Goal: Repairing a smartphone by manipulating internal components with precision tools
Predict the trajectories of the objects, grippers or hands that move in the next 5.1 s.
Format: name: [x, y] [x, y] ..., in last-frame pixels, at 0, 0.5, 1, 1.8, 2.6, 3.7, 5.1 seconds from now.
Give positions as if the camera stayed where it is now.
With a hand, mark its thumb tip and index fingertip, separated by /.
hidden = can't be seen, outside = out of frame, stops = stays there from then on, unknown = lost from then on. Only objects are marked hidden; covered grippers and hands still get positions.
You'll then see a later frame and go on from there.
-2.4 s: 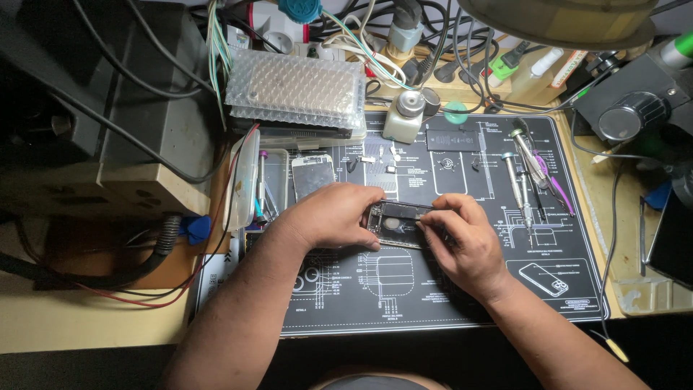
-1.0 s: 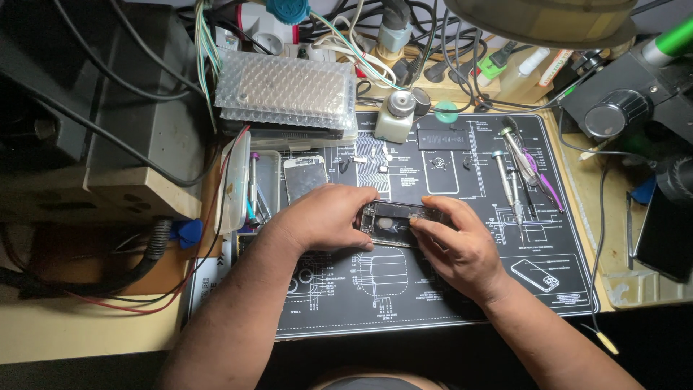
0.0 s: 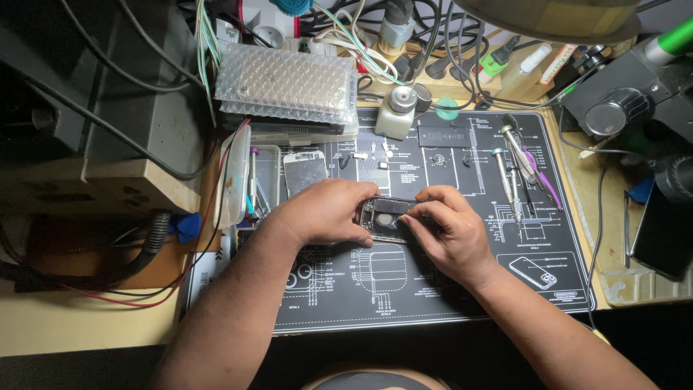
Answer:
right hand: [410, 216]/[411, 215] [408, 216]/[412, 216] [436, 218]/[438, 214] [434, 219]/[435, 216] [430, 225]/[427, 222] [424, 215]/[429, 216] [427, 225]/[433, 224]

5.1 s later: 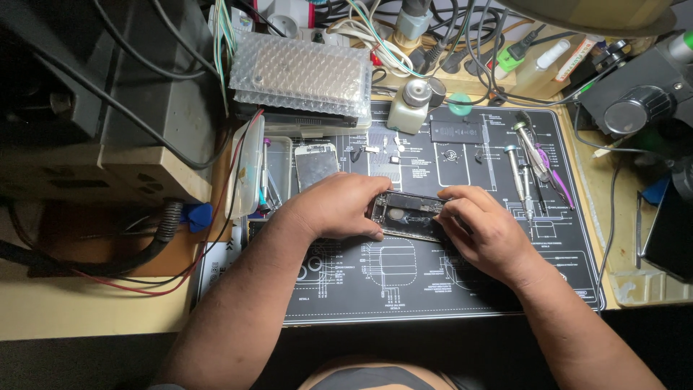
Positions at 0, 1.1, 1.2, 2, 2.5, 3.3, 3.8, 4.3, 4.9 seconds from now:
opened smartphone chassis: [413, 217] [413, 217] [413, 216] [413, 216] [413, 217] [407, 249] [410, 245] [406, 224] [406, 222]
dark metal tweezers: [538, 155] [538, 155] [538, 155] [538, 155] [538, 155] [538, 155] [538, 155] [555, 149] [559, 221]
silver screwdriver with green cap: [532, 151] [532, 151] [532, 151] [532, 151] [532, 151] [532, 151] [532, 151] [530, 151] [546, 137]
left hand: [380, 238]/[385, 202] [380, 238]/[384, 205] [380, 238]/[384, 205] [381, 238]/[384, 204] [381, 240]/[383, 205] [405, 227]/[407, 208] [395, 236]/[393, 218] [393, 213]/[409, 190] [389, 215]/[409, 193]
right hand: [439, 218]/[445, 218] [433, 212]/[441, 213] [436, 213]/[442, 213] [438, 215]/[439, 216] [436, 215]/[443, 214] [452, 216]/[450, 209] [535, 184]/[538, 182] [553, 183]/[560, 189] [579, 224]/[566, 210]

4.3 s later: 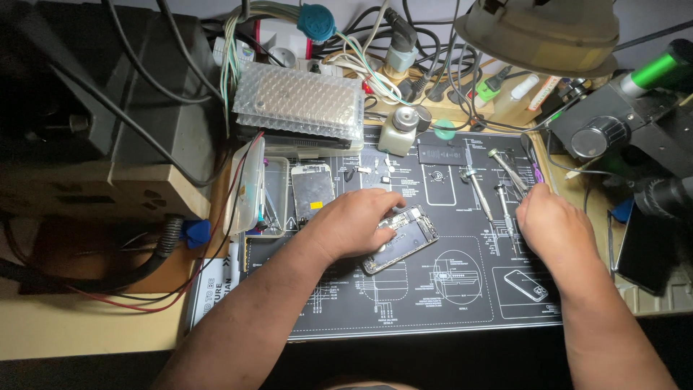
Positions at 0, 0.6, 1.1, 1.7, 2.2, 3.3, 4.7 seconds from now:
dark metal tweezers: [532, 171] [536, 232] [596, 204] [456, 239] [424, 234] [412, 239] [406, 235]
silver screwdriver with green cap: [510, 173] [523, 161] stops
left hand: [386, 229]/[401, 209] [382, 232]/[401, 211] [383, 231]/[400, 213] [384, 232]/[387, 217] [388, 237]/[399, 230] [390, 238]/[398, 233] [383, 235]/[378, 243]
right hand: [533, 203]/[539, 208] [555, 238]/[544, 226] [615, 247]/[591, 215] [450, 259]/[447, 236] [423, 261]/[418, 242] [418, 270]/[408, 246] [418, 266]/[405, 239]

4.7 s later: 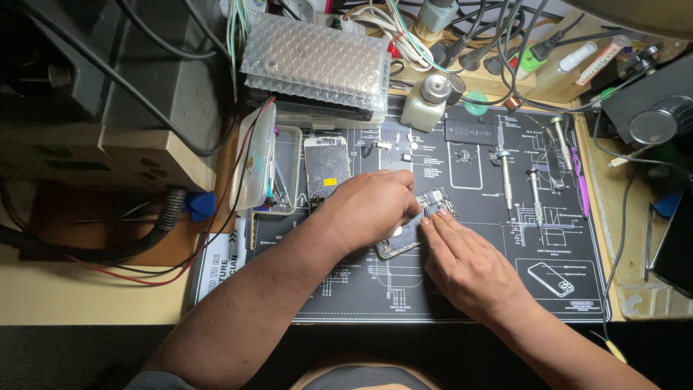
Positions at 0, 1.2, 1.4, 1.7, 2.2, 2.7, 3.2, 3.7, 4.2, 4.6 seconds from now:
dark metal tweezers: [431, 224] [449, 228] [440, 223] [442, 224] [474, 238] [488, 216] [483, 211] [447, 221] stops
left hand: [399, 217]/[394, 227] [404, 217]/[413, 218] [405, 216]/[413, 218] [405, 216]/[414, 216] [399, 234]/[400, 198] [386, 211]/[399, 192] [393, 219]/[396, 202] stops
right hand: [436, 254]/[424, 224] [451, 238]/[442, 226] [450, 243]/[439, 231] [453, 241]/[443, 229] [467, 239]/[460, 227] [485, 223]/[480, 211] [505, 235]/[481, 214] [469, 233]/[455, 219] stops

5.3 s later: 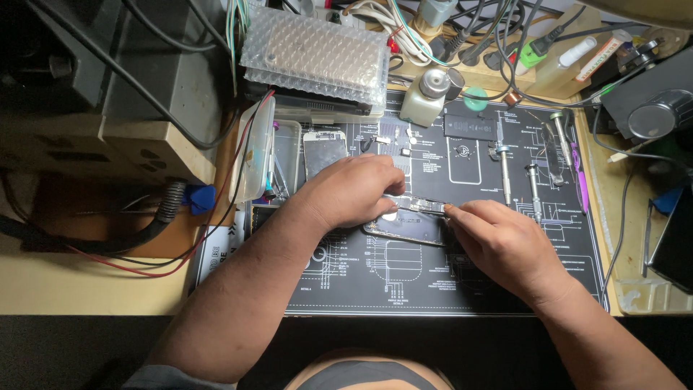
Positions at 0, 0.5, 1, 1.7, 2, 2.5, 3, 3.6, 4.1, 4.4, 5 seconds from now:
dark metal tweezers: [442, 214] [441, 215] [441, 217] [441, 216] [440, 217] [446, 218] [511, 186] [521, 184] [520, 187] [522, 191] [524, 197]
left hand: [393, 208]/[397, 194] [394, 206]/[397, 193] [395, 208]/[398, 193] [394, 207]/[398, 194] [393, 208]/[398, 195] [391, 204]/[417, 214] [410, 220]/[401, 213] [391, 220]/[412, 224] [376, 190]/[384, 182] [367, 184]/[379, 183] [382, 234]/[389, 202]
right hand: [454, 227]/[447, 211] [461, 225]/[446, 213] [464, 232]/[444, 215] [461, 236]/[441, 212] [462, 230]/[442, 214] [467, 230]/[449, 216] [518, 195]/[507, 179] [533, 198]/[527, 185] [523, 196]/[529, 182] [500, 189]/[505, 173] [471, 156]/[473, 155]

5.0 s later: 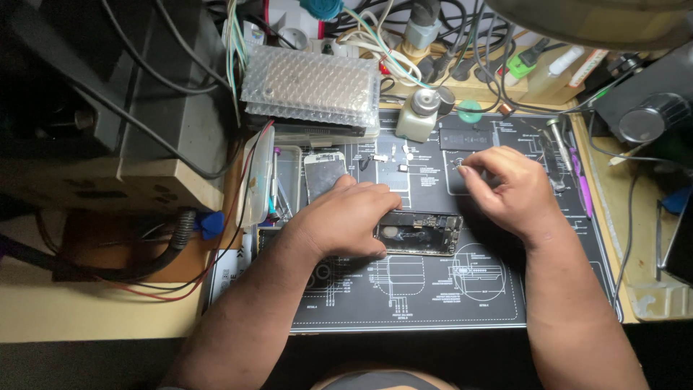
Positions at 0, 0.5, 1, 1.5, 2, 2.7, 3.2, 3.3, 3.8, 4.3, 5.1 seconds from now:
opened smartphone chassis: [417, 233] [412, 230] [418, 217] [405, 197] [409, 197] [405, 186] [411, 178] [411, 178] [412, 178] [416, 179] [408, 182]
dark metal tweezers: [525, 208] [527, 213] [523, 200] [519, 187] [529, 172] [536, 183] [496, 182] [495, 181] [496, 176] [514, 195] [489, 190]
left hand: [383, 252]/[389, 220] [398, 223]/[400, 206] [419, 194]/[412, 168] [409, 172]/[405, 165] [416, 179]/[412, 176] [411, 164]/[405, 158] [417, 159]/[406, 156] [419, 158]/[409, 157] [416, 159]/[408, 156] [422, 178]/[417, 156] [411, 166]/[404, 152]
right hand: [466, 172]/[468, 170] [526, 200]/[551, 209] [520, 206]/[528, 207] [520, 205]/[532, 179] [572, 167]/[548, 140] [509, 163]/[500, 158] [466, 163]/[467, 160] [463, 165]/[468, 158] [466, 172]/[475, 162] [471, 183]/[472, 166] [451, 177]/[452, 165]

